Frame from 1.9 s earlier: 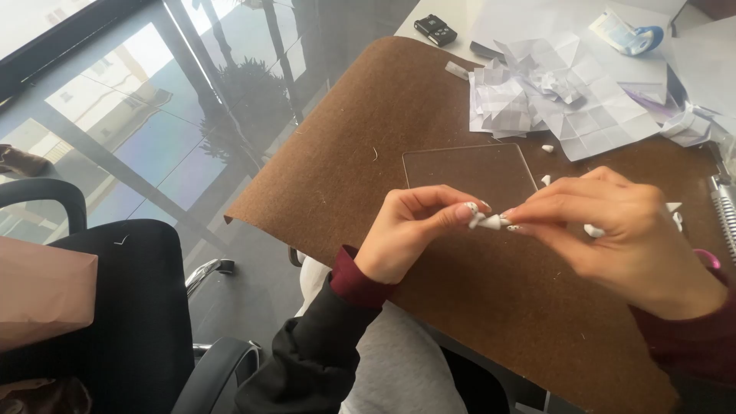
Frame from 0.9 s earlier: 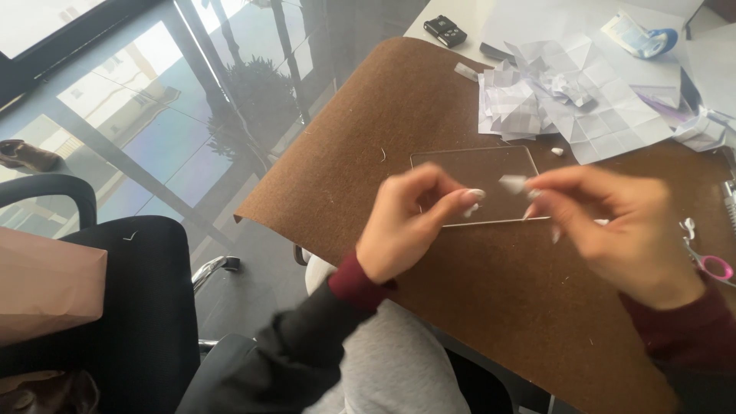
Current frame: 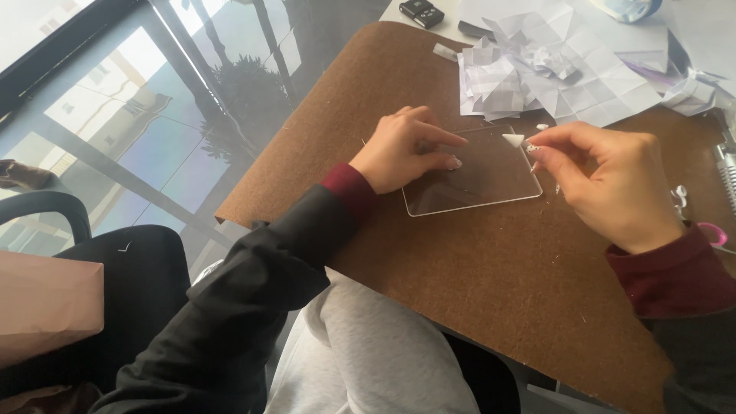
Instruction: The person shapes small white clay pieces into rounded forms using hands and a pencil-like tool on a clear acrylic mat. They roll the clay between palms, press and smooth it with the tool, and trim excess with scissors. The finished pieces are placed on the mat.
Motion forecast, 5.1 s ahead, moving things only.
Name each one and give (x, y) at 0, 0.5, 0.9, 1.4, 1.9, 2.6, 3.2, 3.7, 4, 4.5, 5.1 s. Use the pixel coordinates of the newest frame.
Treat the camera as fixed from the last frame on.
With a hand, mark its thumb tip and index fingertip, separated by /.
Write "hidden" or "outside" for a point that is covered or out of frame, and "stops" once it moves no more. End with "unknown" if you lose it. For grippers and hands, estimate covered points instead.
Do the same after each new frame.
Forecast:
orange sculpting tool with white tips: (551, 144) (545, 151) (542, 157) (522, 192) (525, 216) (518, 218) stops
white clay cone: (451, 164) (450, 164) (449, 162) (451, 164) (448, 163) (445, 160) (434, 130) (426, 106) stops
small rounded white clay piece: (542, 127) (542, 127) (542, 127) (542, 127) (542, 127) (542, 127) (542, 127) (542, 127) (549, 126) (561, 125) (498, 171)
left hand: (459, 163)/(465, 147) (455, 145)/(460, 146) (457, 157)/(452, 158) (458, 161)/(457, 155) (458, 161)/(458, 144) (451, 148)/(454, 140) (436, 100)/(437, 104) (443, 93)/(440, 93) (547, 132)/(526, 118) (554, 129)/(547, 122) (493, 188)/(503, 174)
right hand: (533, 153)/(531, 144) (529, 156)/(526, 150) (526, 164)/(522, 158) (496, 206)/(491, 199) (487, 238)/(482, 232) (542, 156)/(543, 151) (571, 146)/(562, 125) (578, 133)/(572, 128) (563, 156)/(571, 157) (579, 124)/(580, 102) (500, 165)/(495, 205)

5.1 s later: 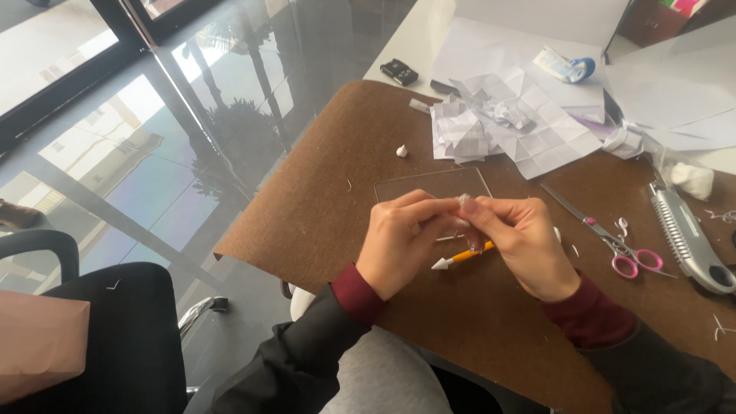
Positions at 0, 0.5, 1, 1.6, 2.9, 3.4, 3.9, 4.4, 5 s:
small rounded white clay piece: (463, 205) hidden hidden (434, 220) hidden hidden (426, 200) hidden hidden
white clay lump: (557, 235) (557, 235) (559, 225) (448, 219) (485, 195) (537, 193) stops
left hand: (459, 219)/(466, 207) (432, 216)/(429, 208) (430, 217)/(434, 213) (435, 221)/(440, 208) (420, 216)/(425, 215) (412, 199)/(403, 233) (422, 218)/(444, 203) (435, 217)/(434, 189) (424, 239)/(407, 203)
right hand: (464, 199)/(462, 233) (440, 236)/(443, 244) (553, 228)/(564, 225) (448, 225)/(440, 212) (481, 197)/(481, 195) (529, 180)/(532, 170) (444, 222)/(426, 201) (442, 212)/(435, 206) (425, 240)/(417, 208)

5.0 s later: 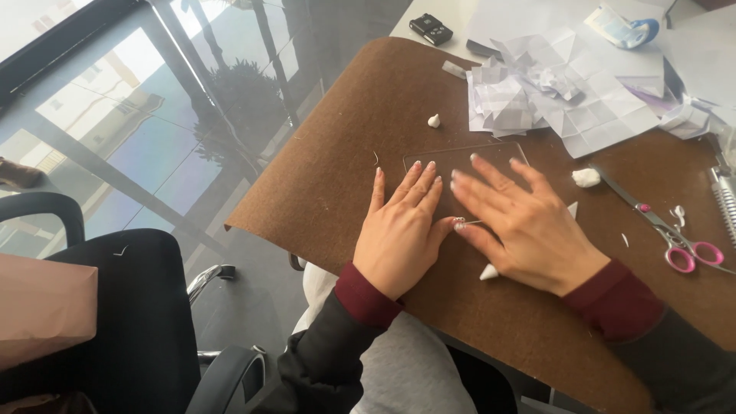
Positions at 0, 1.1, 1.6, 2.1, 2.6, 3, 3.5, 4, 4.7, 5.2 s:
small rounded white clay piece: hidden (490, 186) (491, 183) (492, 180) (489, 183) (486, 186) (483, 189) (473, 204) (447, 215) (443, 217)
left hand: (456, 222)/(437, 181) (455, 220)/(439, 181) (454, 220)/(440, 183) (456, 220)/(439, 181) (457, 220)/(440, 182) (457, 219)/(439, 181) (462, 212)/(443, 172) (383, 147)/(447, 95) (356, 157)/(420, 107) (354, 157)/(416, 111)
right hand: (459, 224)/(451, 188) (487, 206)/(486, 176) (475, 225)/(464, 195) (489, 214)/(489, 185) (476, 209)/(473, 170) (485, 218)/(479, 185) (483, 194)/(483, 186) (485, 233)/(463, 173) (473, 253)/(444, 205) (466, 257)/(441, 209)

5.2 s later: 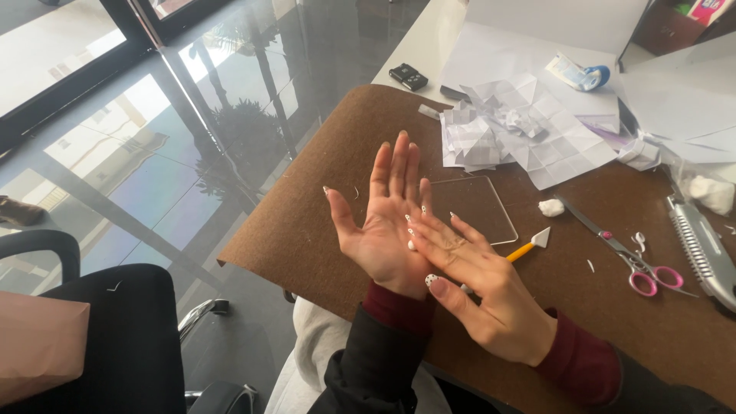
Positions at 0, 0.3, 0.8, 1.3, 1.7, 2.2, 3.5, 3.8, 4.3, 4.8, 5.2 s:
orange sculpting tool with white tips: (509, 258) (509, 258) (509, 258) (459, 252) (466, 237) (467, 242) (456, 251) (474, 243) (478, 239) (483, 249) (485, 251)
small rounded white clay piece: (412, 245) (433, 240) (553, 156) (546, 161) (522, 194) (510, 214) (444, 173) (433, 177) (432, 197) stops
left hand: (331, 192)/(386, 150) (362, 189)/(422, 152) (492, 301)/(455, 280) (434, 237)/(433, 229) (490, 228)/(497, 226) (485, 230)/(483, 249) (443, 195)/(451, 205) (401, 181)/(420, 171) (425, 190)/(439, 192) (425, 193)/(448, 193) (426, 192)/(446, 184)
right hand: (433, 282)/(409, 238) (438, 250)/(423, 225) (554, 160)/(559, 149) (547, 165)/(552, 150) (527, 188)/(518, 206) (513, 201)/(516, 234) (455, 245)/(440, 221) (468, 235)/(453, 240) (470, 230)/(459, 242) (473, 234)/(461, 262) (476, 231)/(457, 264)

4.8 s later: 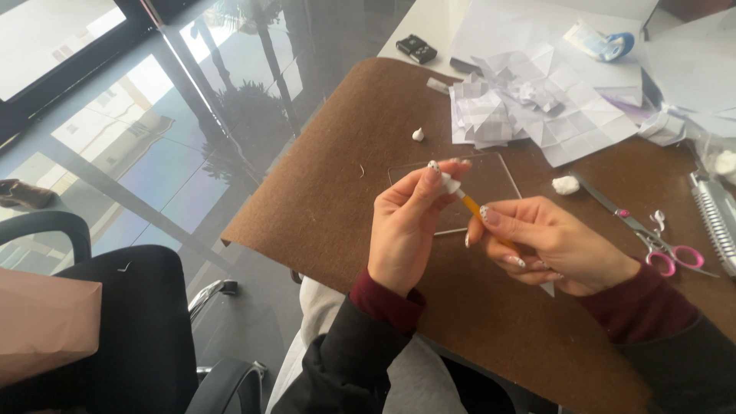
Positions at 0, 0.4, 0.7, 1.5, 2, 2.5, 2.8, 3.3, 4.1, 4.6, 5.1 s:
orange sculpting tool with white tips: (495, 230) (496, 233) (496, 235) (501, 234) (502, 235) (509, 242) (512, 247) (520, 253) (511, 248) (509, 245) (494, 229)
small rounded white clay piece: (445, 179) (446, 174) (448, 188) (450, 183) (455, 187) (459, 198) (461, 197) (465, 201) (463, 201) (460, 194) (443, 187)
left hand: (434, 172)/(458, 172) (436, 170)/(457, 162) (438, 179)/(454, 178) (439, 176)/(465, 157) (446, 181)/(463, 181) (451, 190)/(467, 187) (452, 188)/(477, 177) (457, 192)/(474, 194) (453, 189)/(471, 192) (451, 190)/(470, 182) (434, 178)/(457, 172)
right hand: (484, 216)/(471, 245) (487, 212)/(466, 246) (478, 222)/(485, 240) (488, 212)/(476, 245) (490, 209)/(471, 242) (487, 219)/(484, 243) (491, 214)/(486, 251) (493, 218)/(491, 257) (489, 216)/(477, 244) (488, 212)/(472, 240) (481, 214)/(477, 220)

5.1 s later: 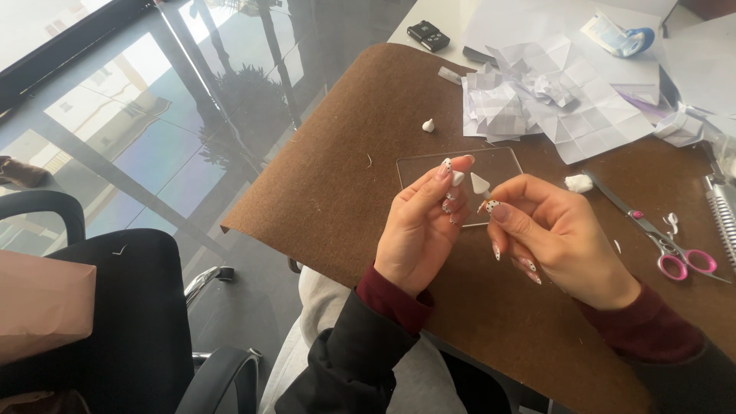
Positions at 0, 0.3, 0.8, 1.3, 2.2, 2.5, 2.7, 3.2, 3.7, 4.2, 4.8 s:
orange sculpting tool with white tips: (506, 224) (513, 212) (529, 195) (533, 193) (552, 189) (546, 193) (549, 193) stops
small rounded white clay piece: (457, 178) (460, 177) (470, 183) (470, 183) (476, 191) (480, 196) (482, 190) (480, 189) (482, 193) (481, 192) (486, 187)
left hand: (448, 169)/(471, 163) (447, 172)/(469, 167) (458, 176)/(478, 176) (461, 176)/(481, 174) (468, 185)/(477, 188) (471, 188)/(477, 187) (466, 182)/(493, 179) (466, 187)/(484, 186) (468, 188)/(481, 195) (469, 188)/(481, 190) (472, 188)/(493, 176)
right hand: (494, 209)/(489, 214) (499, 207)/(498, 202) (502, 195)/(497, 190) (509, 193)/(507, 188) (517, 190)/(519, 183) (514, 197)/(515, 190) (519, 195)/(519, 189) (518, 197)/(517, 186) (520, 194)/(519, 190) (517, 199)/(518, 191) (523, 194)/(525, 189)

